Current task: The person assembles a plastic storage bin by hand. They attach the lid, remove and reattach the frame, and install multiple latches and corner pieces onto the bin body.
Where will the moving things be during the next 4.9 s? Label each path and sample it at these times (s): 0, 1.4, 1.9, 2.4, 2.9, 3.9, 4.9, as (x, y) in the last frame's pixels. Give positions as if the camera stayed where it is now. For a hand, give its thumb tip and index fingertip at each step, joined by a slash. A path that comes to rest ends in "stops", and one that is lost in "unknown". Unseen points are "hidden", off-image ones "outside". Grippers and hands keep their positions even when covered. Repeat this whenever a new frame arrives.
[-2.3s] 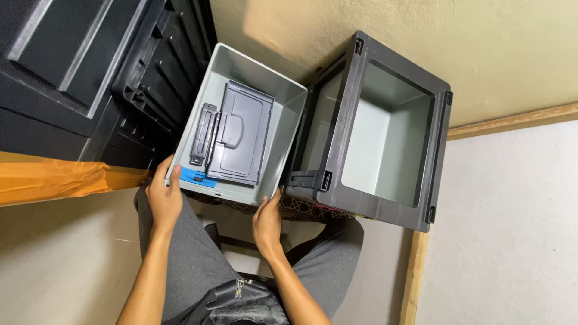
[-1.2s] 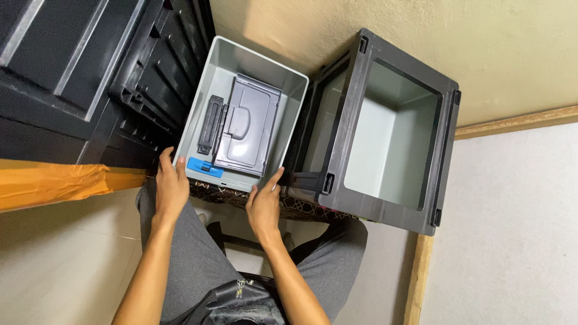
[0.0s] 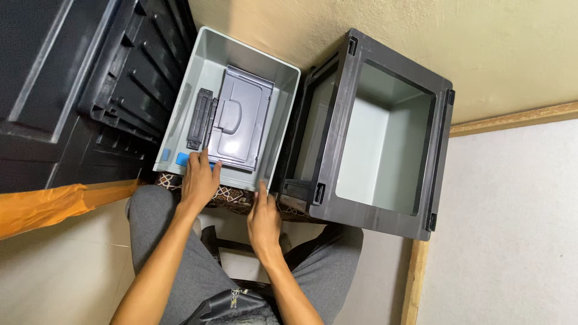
gray drawer front panel: (240, 118) (274, 125) (276, 125) (276, 130) (274, 128) (270, 122) (265, 110)
left hand: (219, 163)/(204, 150) (257, 172)/(262, 162) (260, 173)/(258, 156) (266, 174)/(261, 171) (264, 173)/(256, 171) (263, 169)/(258, 162) (241, 167)/(238, 160)
right hand: (256, 198)/(263, 182) (246, 198)/(259, 181) (246, 197)/(268, 181) (243, 192)/(250, 172) (246, 194)/(248, 181) (242, 192)/(257, 175) (232, 191)/(240, 174)

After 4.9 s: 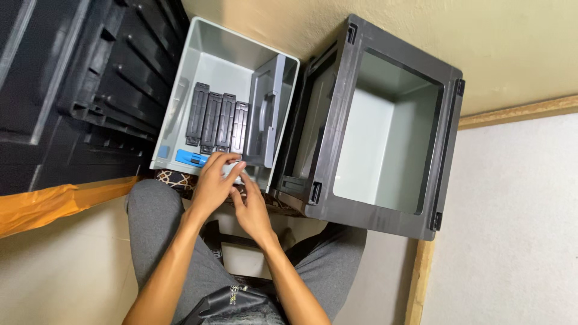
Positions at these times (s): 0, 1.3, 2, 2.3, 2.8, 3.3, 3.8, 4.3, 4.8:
black ribbed lid: (132, 70) (141, 15) (172, 82) (202, 186) (152, 268) (195, 275) (178, 258) (143, 252) (178, 255)
left hand: (241, 167)/(239, 159) (108, 112)/(93, 100) (81, 206)/(52, 198) (18, 269)/outside outside (24, 268)/(46, 221) outside/(24, 241) outside outside/(19, 297)
right hand: (232, 191)/(241, 174) (137, 139)/(125, 97) (168, 202)/(160, 149) (263, 185)/(284, 152) (296, 232)/(290, 207) (311, 243)/(301, 226) (300, 239)/(292, 214) (308, 240)/(295, 206) (320, 242)/(312, 205)

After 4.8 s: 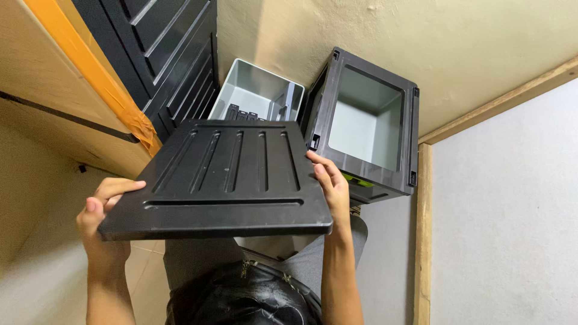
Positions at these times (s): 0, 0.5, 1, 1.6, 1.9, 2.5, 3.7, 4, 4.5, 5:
black ribbed lid: (230, 170) (238, 153) (239, 143) (226, 132) (215, 112) (264, 97) (236, 104) (224, 105) stops
left hand: (89, 199)/(138, 190) (150, 182)/(151, 169) (169, 179)/(171, 170) (174, 179)/(172, 178) (202, 167)/(191, 154) (253, 156)/(243, 141) (241, 156)/(234, 142) (235, 158)/(226, 149) (229, 155)/(225, 156) (196, 164)/(195, 176)
right hand: (317, 165)/(311, 152) (311, 183)/(320, 149) (302, 175)/(318, 140) (285, 169)/(298, 140) (235, 202)/(248, 159) (241, 180)/(254, 147) (244, 174)/(250, 145) (247, 173)/(250, 145) (248, 172)/(251, 164) (270, 188)/(267, 200)

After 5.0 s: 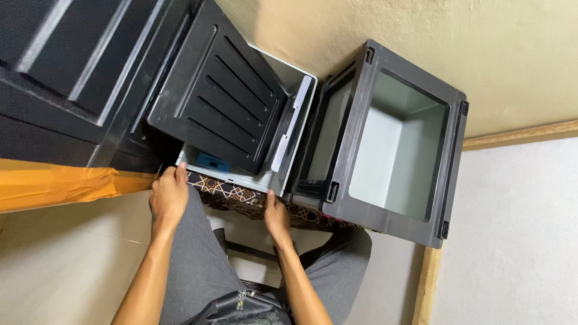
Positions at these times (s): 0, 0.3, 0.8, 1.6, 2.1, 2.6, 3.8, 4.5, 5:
light gray plastic drawer bin: (248, 126) (248, 127) (237, 122) (244, 116) stops
dark gray rectangular frame: (397, 144) (397, 144) (397, 144) (397, 144) (397, 144) (397, 144) (404, 151) (412, 155) (428, 161)
left hand: (183, 165)/(183, 177) (181, 164)/(171, 161) (165, 158)/(161, 163) (194, 170)/(190, 177) (308, 222)/(301, 204) (363, 219)/(338, 174) (348, 221)/(325, 175) (348, 233)/(325, 177) (365, 239)/(347, 187)
right hand: (271, 191)/(266, 199) (273, 192)/(270, 193) (260, 193)/(257, 201) (256, 197)/(262, 186) (319, 254)/(325, 239) (365, 234)/(398, 206) (359, 234)/(392, 205) (365, 238)/(394, 209) (376, 241)/(403, 214)

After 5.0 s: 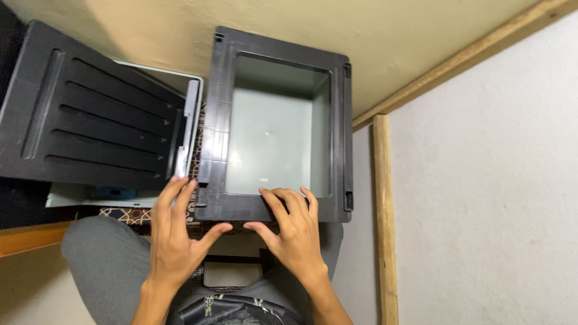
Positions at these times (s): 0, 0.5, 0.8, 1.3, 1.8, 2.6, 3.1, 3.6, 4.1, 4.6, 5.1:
dark gray rectangular frame: (277, 126) (277, 126) (279, 132) (282, 131) (288, 123) (283, 116) (284, 114) (287, 119) (298, 137) (303, 187) (298, 207)
left hand: (232, 228)/(192, 182) (305, 233)/(295, 192) (305, 230)/(296, 193) (306, 232)/(295, 194) (255, 182)/(236, 150) (208, 124)/(197, 107) (219, 130)/(199, 106) (217, 130)/(202, 106) (213, 160)/(196, 118) (208, 211)/(189, 162) (197, 232)/(181, 179)
right hand: (247, 226)/(264, 190) (330, 226)/(356, 201) (331, 225)/(346, 204) (332, 226)/(349, 203) (361, 195)/(358, 177) (354, 141)/(351, 124) (344, 147)/(354, 124) (346, 153)/(358, 127) (366, 178)/(378, 150) (371, 220)/(385, 186) (371, 235)/(386, 200)

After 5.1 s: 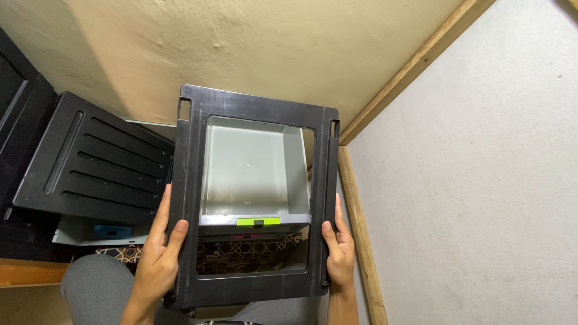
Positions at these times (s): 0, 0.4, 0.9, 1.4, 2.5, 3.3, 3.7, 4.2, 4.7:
dark gray rectangular frame: (256, 196) (255, 198) (268, 132) (273, 161) (235, 169) (209, 168) (116, 186) (5, 205) (65, 166)
left hand: (184, 222)/(173, 188) (183, 223)/(171, 190) (180, 191)/(154, 151) (156, 179)/(175, 161) (156, 199)/(152, 175) (132, 212)/(119, 188) (30, 268)/outside outside (73, 250)/(29, 234)
right hand: (325, 223)/(335, 197) (323, 224)/(333, 197) (329, 188)/(364, 158) (332, 181)/(351, 162) (314, 196)/(316, 174) (291, 194)/(294, 172) (227, 201)/(235, 172) (132, 266)/(133, 221) (103, 300)/(104, 240)

